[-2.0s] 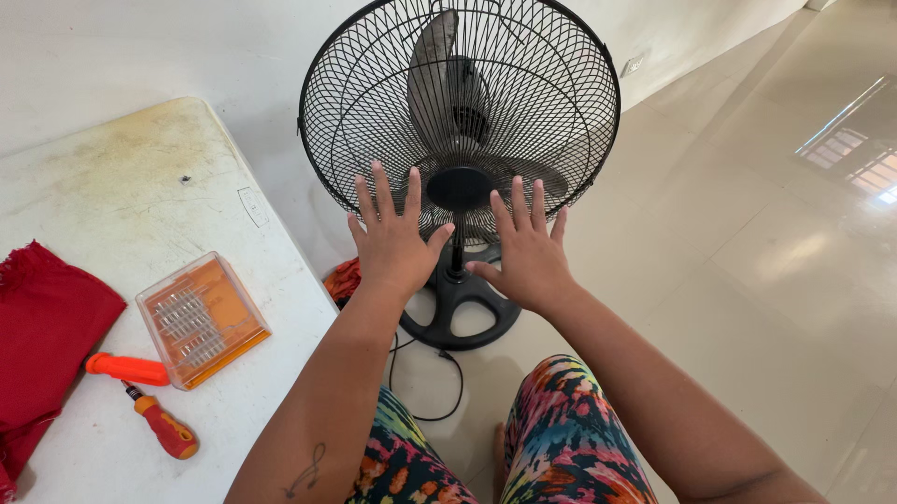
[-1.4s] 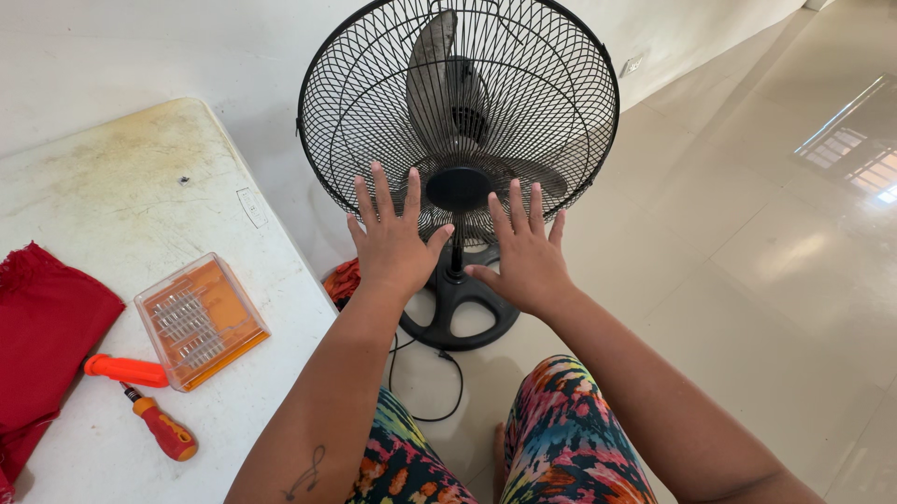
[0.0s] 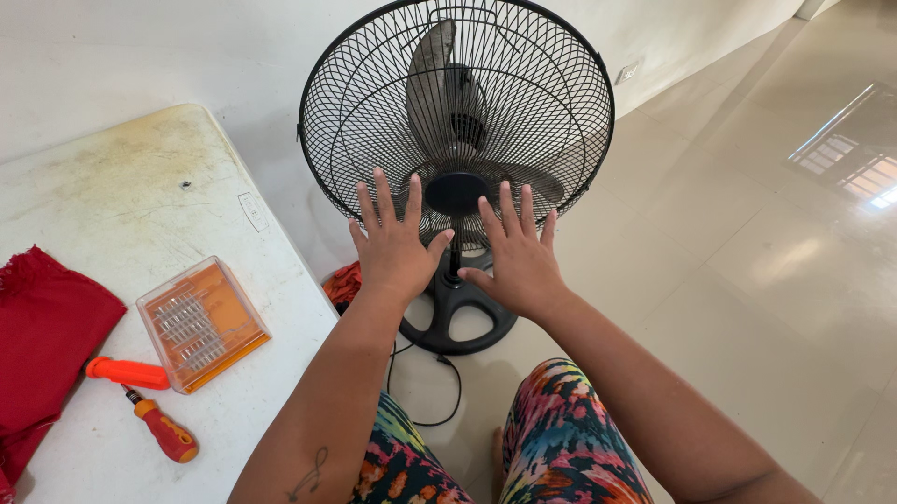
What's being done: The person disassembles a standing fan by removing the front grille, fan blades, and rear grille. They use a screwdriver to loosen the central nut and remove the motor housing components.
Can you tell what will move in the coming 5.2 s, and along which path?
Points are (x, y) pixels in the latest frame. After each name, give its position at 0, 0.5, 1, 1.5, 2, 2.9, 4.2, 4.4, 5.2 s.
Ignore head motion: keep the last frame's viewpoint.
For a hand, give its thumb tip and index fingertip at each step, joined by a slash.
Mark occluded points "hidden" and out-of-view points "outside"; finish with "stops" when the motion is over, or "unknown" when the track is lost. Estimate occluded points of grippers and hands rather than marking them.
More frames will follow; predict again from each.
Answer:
black standing fan with rear grille: (461, 134) (461, 134) (461, 134) (461, 134) (447, 152) (462, 145) (461, 144) (467, 137) (463, 157)
left hand: (451, 233)/(415, 177) (478, 238)/(469, 179) (501, 201)/(501, 154) (465, 197)/(460, 144) unknown
right hand: (460, 276)/(485, 199) (559, 186)/(563, 181) (585, 201)/(580, 201) (580, 202)/(569, 206) (583, 212)/(575, 218) (588, 205)/(577, 207) (592, 204)/(577, 206) (608, 197)/(594, 212) (401, 71)/(436, 13)

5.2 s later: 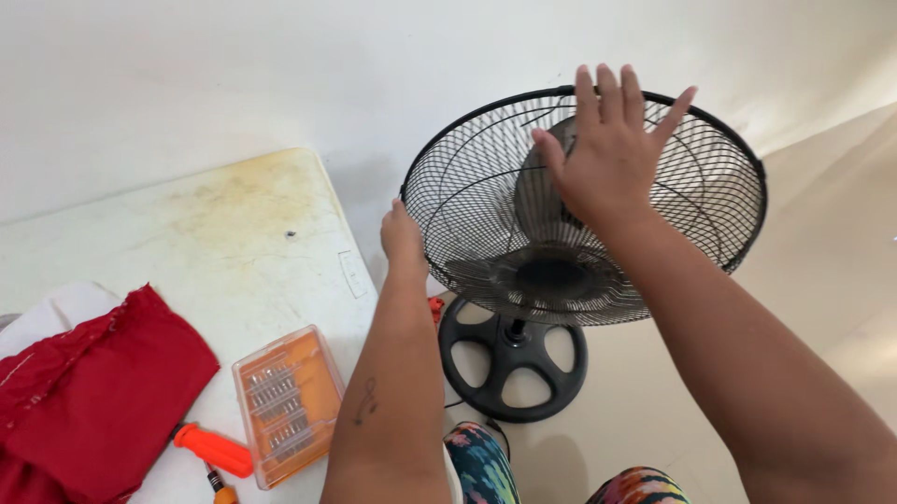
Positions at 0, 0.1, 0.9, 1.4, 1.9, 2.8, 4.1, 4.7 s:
black wire front fan grille: (577, 221) (573, 218) (569, 204) (567, 207) (574, 207) (564, 198) (567, 201) (569, 187)
black standing fan with rear grille: (572, 217) (564, 209) (551, 202) (547, 207) (554, 203) (557, 192) (572, 180) (570, 176)
left hand: (393, 201)/(405, 210) (387, 197)/(403, 208) (395, 203)/(403, 203) (380, 178)/(398, 210) (398, 186)/(398, 203) (479, 171)/(433, 122) (494, 147)/(456, 129) (496, 147)/(450, 118)
right hand: (537, 130)/(588, 74) (541, 128)/(588, 80) (548, 132)/(580, 88) (552, 134)/(587, 91) (538, 187)/(599, 79) (590, 260)/(628, 243) (567, 288)/(560, 280) (567, 283)/(557, 278)

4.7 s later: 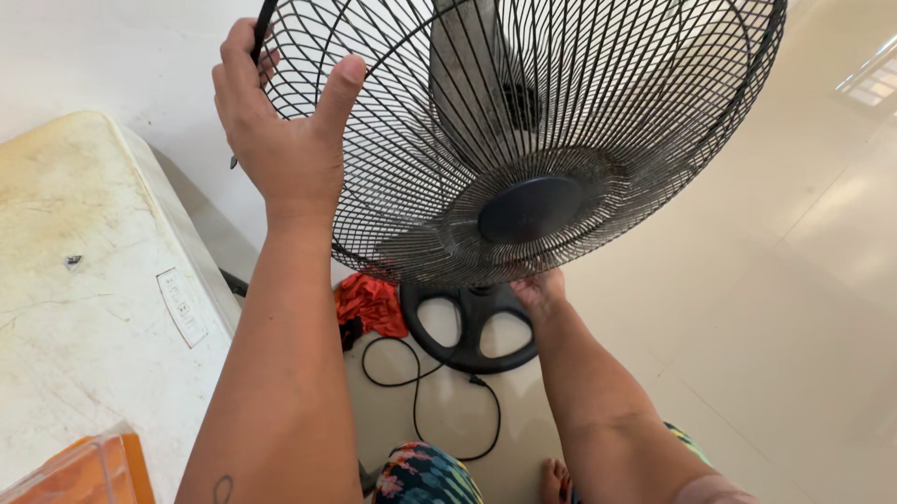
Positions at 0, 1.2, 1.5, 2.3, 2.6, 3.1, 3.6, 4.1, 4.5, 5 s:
black wire front fan grille: (516, 126) (527, 130) (530, 132) (487, 131) (512, 125) (510, 133) (516, 142) (520, 141) (539, 109) (516, 154)
black standing fan with rear grille: (513, 109) (519, 111) (516, 115) (465, 116) (491, 112) (491, 115) (496, 115) (500, 113) (506, 111) (513, 137)
left hand: (364, 77)/(270, 36) (342, 84)/(259, 47) (340, 94)/(257, 54) (321, 98)/(235, 64) (318, 95)/(223, 60) (315, 100)/(226, 67) (313, 100)/(232, 65) (318, 91)/(241, 74) (338, 93)/(252, 57) (322, 101)/(221, 62)
right hand: (536, 248)/(522, 244) (539, 238)/(515, 226) (543, 245)/(522, 228) (426, 287)/(401, 285) (391, 273)/(380, 270) (387, 273)/(373, 267) (384, 267)/(380, 270) (386, 269)/(374, 267) (455, 303)/(425, 304) (710, 230)/(653, 226)

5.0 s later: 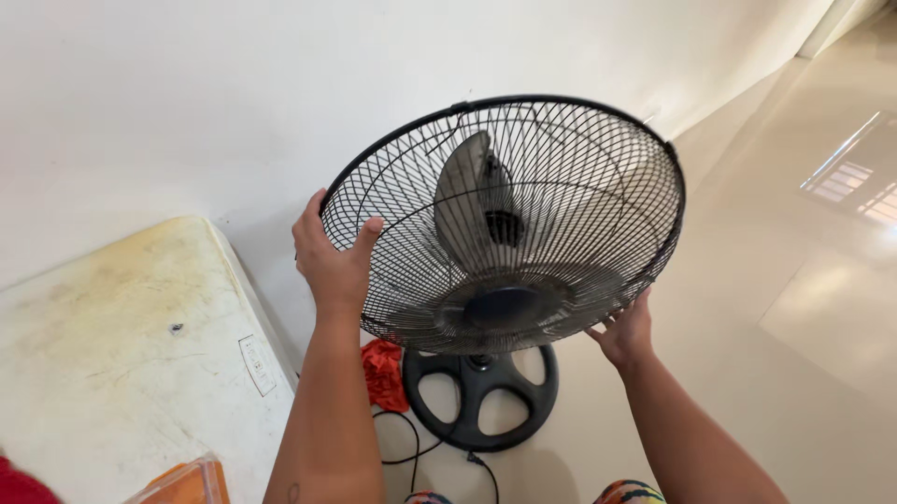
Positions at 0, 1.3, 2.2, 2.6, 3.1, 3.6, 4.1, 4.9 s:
left hand: (383, 217)/(321, 192) (304, 234)/(320, 236) (304, 235)/(322, 232) (305, 234)/(323, 237) (302, 241)/(319, 244) (303, 239)/(326, 241) (302, 234)/(321, 240) (306, 228)/(320, 238)
right hand: (650, 288)/(614, 285) (677, 154)/(680, 167) (707, 153)/(723, 148) (707, 151)/(728, 139) (707, 149)/(730, 143) (714, 146)/(735, 144) (716, 151)/(733, 148) (708, 152)/(698, 176)

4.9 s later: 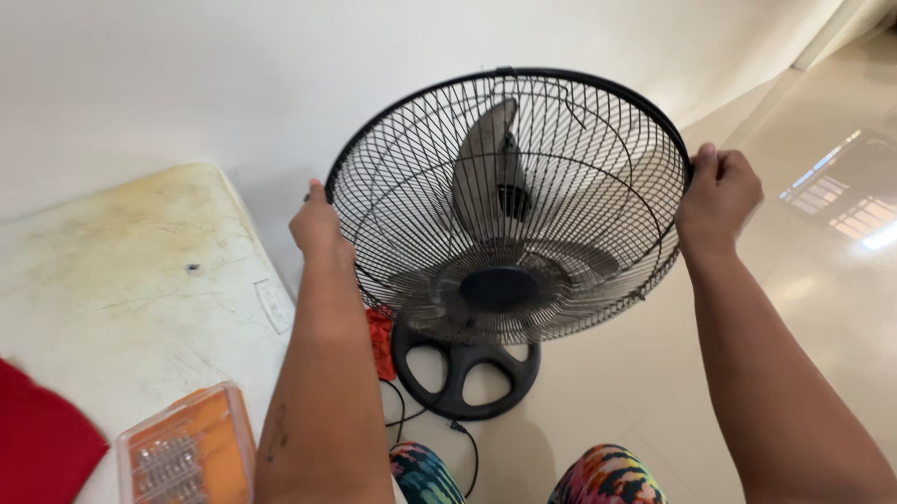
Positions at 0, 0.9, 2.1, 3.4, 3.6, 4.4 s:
black wire front fan grille: (507, 221) (526, 198) (479, 126) (155, 325) (149, 314) (123, 328)
red and white cloth: (39, 440) (39, 440) (39, 440) outside outside outside
orange screwdriver bit case: (188, 451) (188, 451) (188, 451) outside outside outside
left hand: (312, 183)/(324, 194) (260, 193)/(287, 201) (236, 313)/(240, 315) outside outside outside
right hand: (708, 144)/(695, 167) (781, 150)/(753, 165) (727, 149)/(699, 161) outside outside outside

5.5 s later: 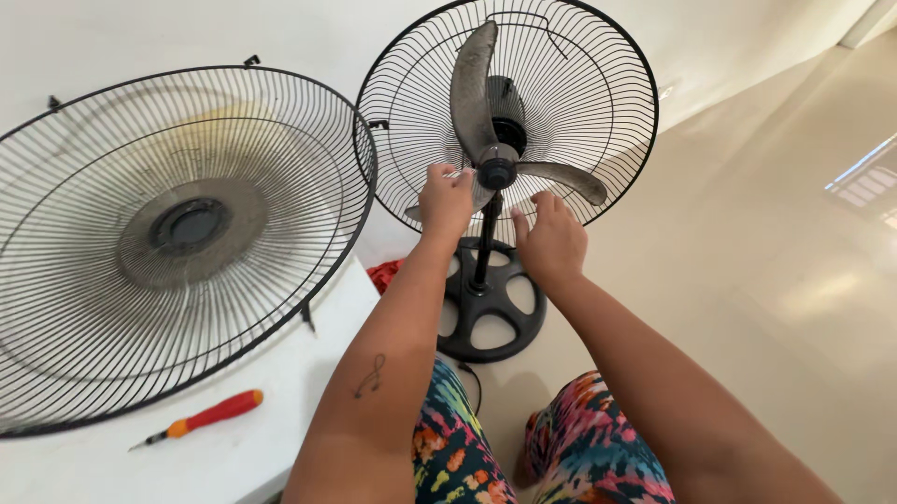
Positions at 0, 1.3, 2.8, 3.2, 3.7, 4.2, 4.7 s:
black standing fan with rear grille: (506, 136) (510, 116) (521, 124) stops
grey three-blade fan propeller: (496, 161) (512, 141) stops
black blade cap nut: (496, 174) (520, 178) (515, 179) stops
left hand: (469, 169)/(453, 167) (513, 127)/(502, 138) (487, 138)/(477, 156) (487, 138)/(476, 157) (484, 140)/(475, 158) (483, 142)/(477, 158) (476, 148)/(474, 167)
right hand: (514, 210)/(533, 202) (502, 185)/(520, 197) (508, 176)/(517, 197) (499, 185)/(521, 189) (494, 193)/(517, 189) (502, 193)/(526, 181) (504, 191)/(534, 180)

